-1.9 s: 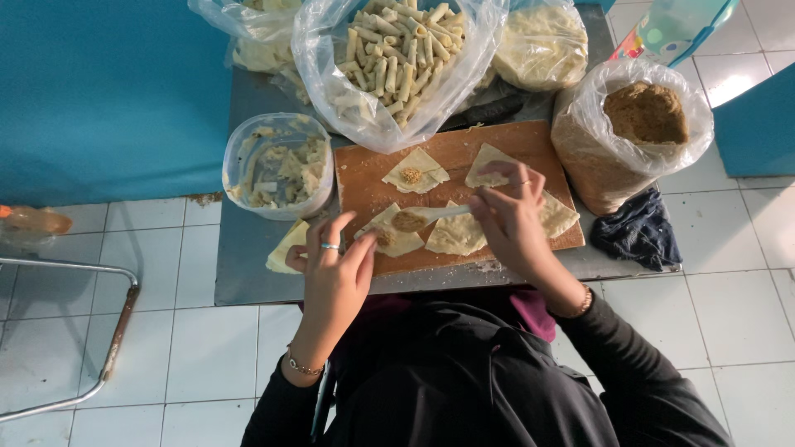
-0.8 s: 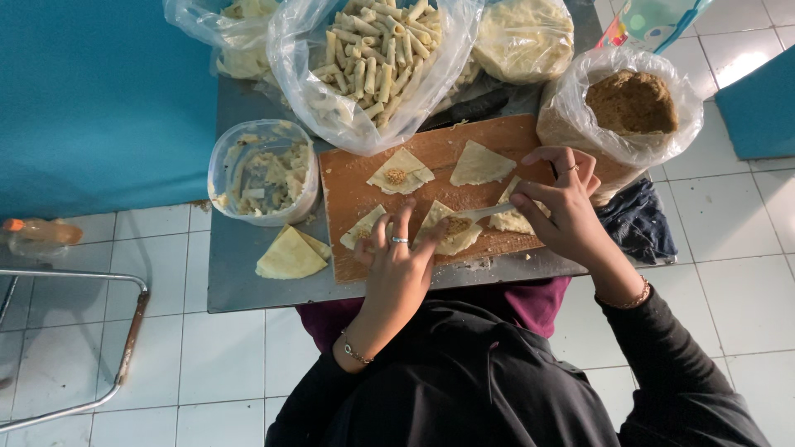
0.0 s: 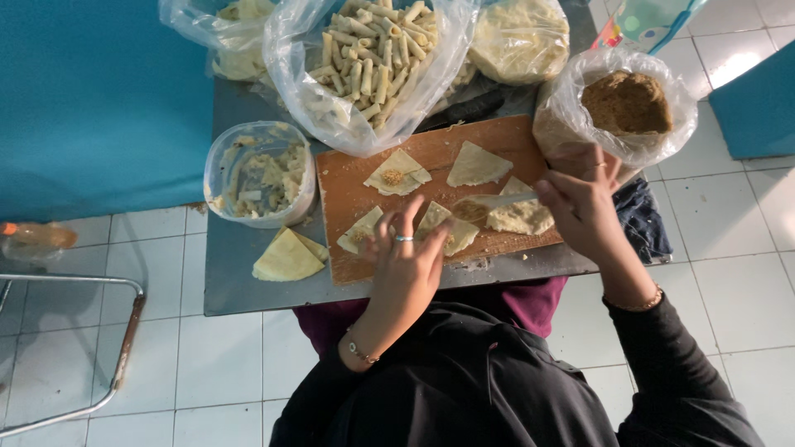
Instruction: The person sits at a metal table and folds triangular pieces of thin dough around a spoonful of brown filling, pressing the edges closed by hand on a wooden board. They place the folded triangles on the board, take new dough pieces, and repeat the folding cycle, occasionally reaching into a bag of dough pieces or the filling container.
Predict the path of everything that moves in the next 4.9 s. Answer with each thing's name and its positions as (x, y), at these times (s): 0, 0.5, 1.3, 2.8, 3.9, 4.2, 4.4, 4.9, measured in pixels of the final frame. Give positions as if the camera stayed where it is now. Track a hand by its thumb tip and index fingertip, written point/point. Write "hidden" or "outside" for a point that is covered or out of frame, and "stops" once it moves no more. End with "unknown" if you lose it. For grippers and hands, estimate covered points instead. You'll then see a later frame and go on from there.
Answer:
white plastic spoon: (497, 201) (577, 197) (574, 197) (512, 137) (638, 111) (604, 122) stops
triangular dough wrapper: (450, 230) (450, 230) (450, 230) (450, 230) (450, 230) (450, 230) (450, 230) (433, 239)
left hand: (443, 250)/(454, 220) (515, 226)/(545, 203) (502, 229)/(539, 206) (458, 198)/(471, 163) (472, 155)/(459, 142) (410, 229)/(392, 236) (412, 247)/(389, 240) (410, 254)/(402, 254)
right hand: (538, 190)/(538, 186) (620, 192)/(616, 190) (618, 191)/(618, 192) (536, 123)/(538, 108) (696, 113)/(694, 121) (508, 226)/(524, 202) (456, 245)/(464, 225) (453, 247)/(461, 234)

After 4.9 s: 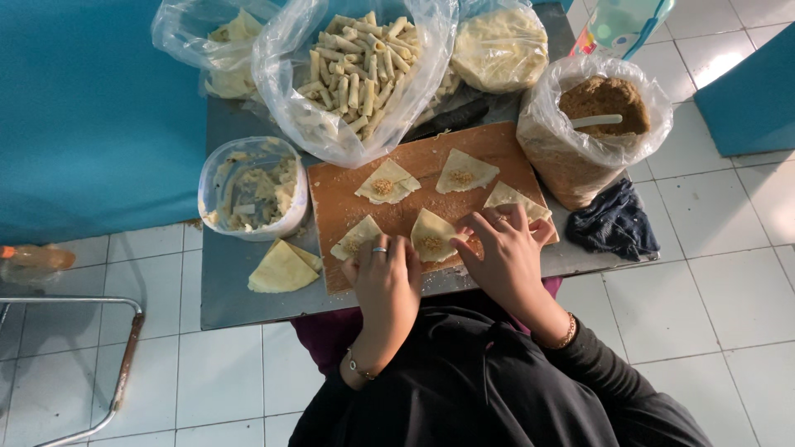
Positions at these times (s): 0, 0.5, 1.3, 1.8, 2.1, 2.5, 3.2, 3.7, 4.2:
triangular dough wrapper: (434, 237) (424, 223) (424, 234) (422, 229) (420, 229) (425, 226) (425, 223) (419, 221) (419, 220)
left hand: (413, 251)/(405, 250) (427, 244)/(429, 222) (435, 272)/(427, 249) (425, 257)/(439, 235) (436, 260)/(440, 239) (432, 245)/(434, 241) (432, 252)/(428, 243) (431, 241)/(423, 238) (424, 246)/(425, 232)
right hand: (453, 243)/(460, 230) (447, 245)/(450, 211) (450, 265)/(452, 220) (450, 267)/(447, 217) (451, 249)/(442, 219) (448, 242)/(447, 230) (453, 250)/(445, 235) (440, 240)/(436, 230) (441, 234)/(433, 224)

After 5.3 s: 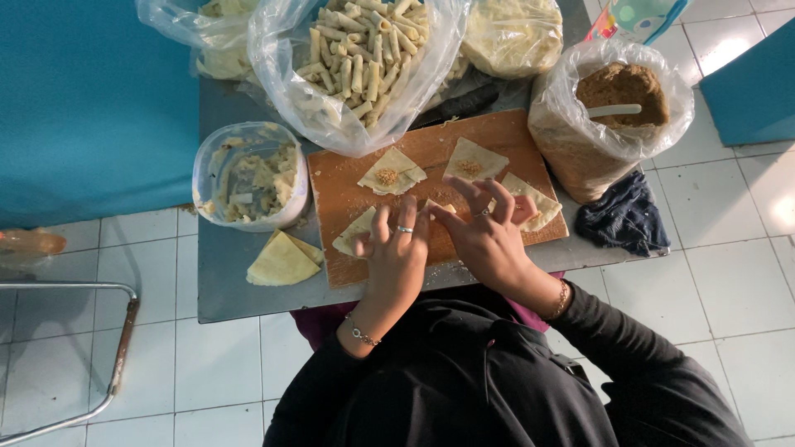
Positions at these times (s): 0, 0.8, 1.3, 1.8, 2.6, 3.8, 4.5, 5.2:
triangular dough wrapper: (435, 209) (430, 195) (412, 216) hidden hidden hidden hidden hidden
left hand: (420, 227)/(422, 205) (392, 227)/(406, 189) (335, 248)/(319, 246) (343, 248)/(329, 243) (354, 238)/(355, 231) (355, 243)/(361, 227) (361, 238)/(351, 227) (353, 234)/(355, 225)
right hand: (451, 229)/(433, 215) (437, 214)/(424, 196) (407, 216)/(407, 204) (394, 255)/(406, 233) (382, 256)/(388, 227) (371, 270)/(370, 228) (373, 247)/(369, 234) (367, 245)/(362, 230)

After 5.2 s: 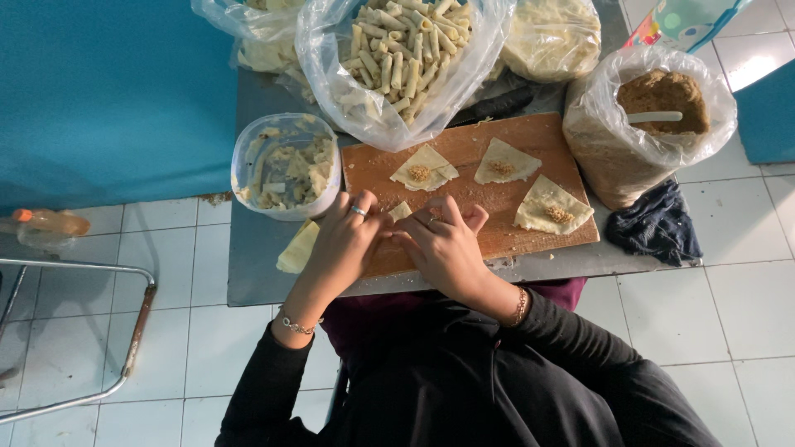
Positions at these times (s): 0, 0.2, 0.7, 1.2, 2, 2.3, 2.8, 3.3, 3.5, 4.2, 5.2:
triangular dough wrapper: (400, 214) (399, 215) (399, 211) (400, 208) (398, 199) (404, 196) (392, 200) hidden hidden hidden hidden
triangular dough wrapper: (424, 170) (424, 170) (424, 170) (424, 170) (424, 170) (424, 170) (424, 170) (424, 170) (422, 169) (429, 170) (449, 235)
left hand: (386, 229)/(388, 220) (387, 232)/(381, 226) (383, 227)/(393, 214) (388, 223)/(396, 206) (390, 222)/(400, 198) (392, 210)/(402, 186) (325, 231)/(339, 206) (390, 176)/(378, 176) (398, 172)/(386, 165) (403, 173)/(402, 167) (426, 237)/(425, 221)
right hand: (398, 241)/(395, 225) (402, 235)/(398, 226) (401, 236)/(401, 223) (403, 227)/(399, 214) (407, 216)/(406, 203) (404, 216)/(403, 203) (401, 213)/(404, 196) (451, 168)/(464, 161) (437, 174)/(458, 166) (442, 169)/(454, 152) (459, 238)/(469, 213)

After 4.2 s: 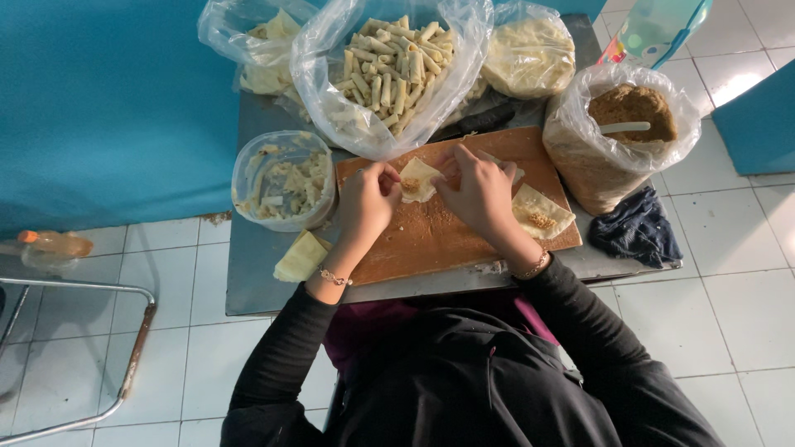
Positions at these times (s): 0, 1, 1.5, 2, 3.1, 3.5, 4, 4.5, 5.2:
triangular dough wrapper: (417, 181) (437, 240) (438, 236) (438, 233) (439, 227) (438, 227) (438, 221) (438, 219) (439, 212)
left hand: (396, 188)/(395, 182) (419, 247)/(417, 231) (431, 249)/(435, 233) (434, 255)/(437, 245) (431, 244)/(424, 238) (431, 253)/(427, 241) (426, 245)/(422, 234) (431, 240)/(430, 229) (424, 232)/(430, 217)
right hand: (433, 182)/(444, 166) (451, 247)/(459, 222) (446, 253)/(460, 225) (445, 262)/(448, 223) (444, 253)/(439, 239) (453, 254)/(442, 240) (443, 248)/(437, 234) (438, 244)/(438, 229) (442, 233)/(439, 220)

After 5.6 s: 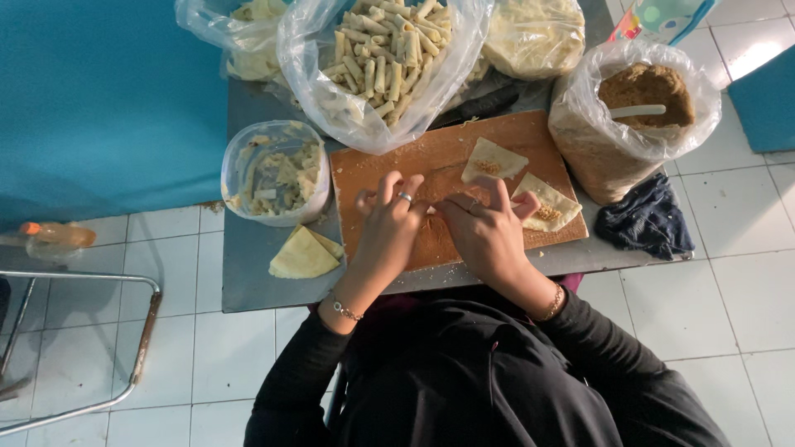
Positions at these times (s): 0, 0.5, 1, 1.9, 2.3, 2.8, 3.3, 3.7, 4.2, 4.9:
triangular dough wrapper: (430, 210) (426, 205) outside hidden hidden hidden hidden hidden hidden hidden
triangular dough wrapper: (547, 206) (547, 206) (547, 206) (554, 201) (555, 201) (555, 194) (556, 193) (555, 188) (555, 191) (548, 192)
left hand: (417, 216)/(424, 204) (423, 212)/(421, 199) (444, 204)/(437, 199) (540, 220)/(512, 211) (530, 215)/(528, 210) (546, 215)/(544, 199) (538, 234)/(556, 205) (541, 228)/(552, 188) (534, 235)/(535, 213) (538, 225)/(518, 216)
right hand: (444, 217)/(437, 206) (440, 210)/(432, 199) (438, 92)/(437, 56) (573, 212)/(588, 204) (565, 214)/(577, 201) (566, 213)/(589, 181) (565, 217)/(593, 180) (558, 221)/(575, 181) (560, 232)/(559, 178) (553, 214)/(551, 197)

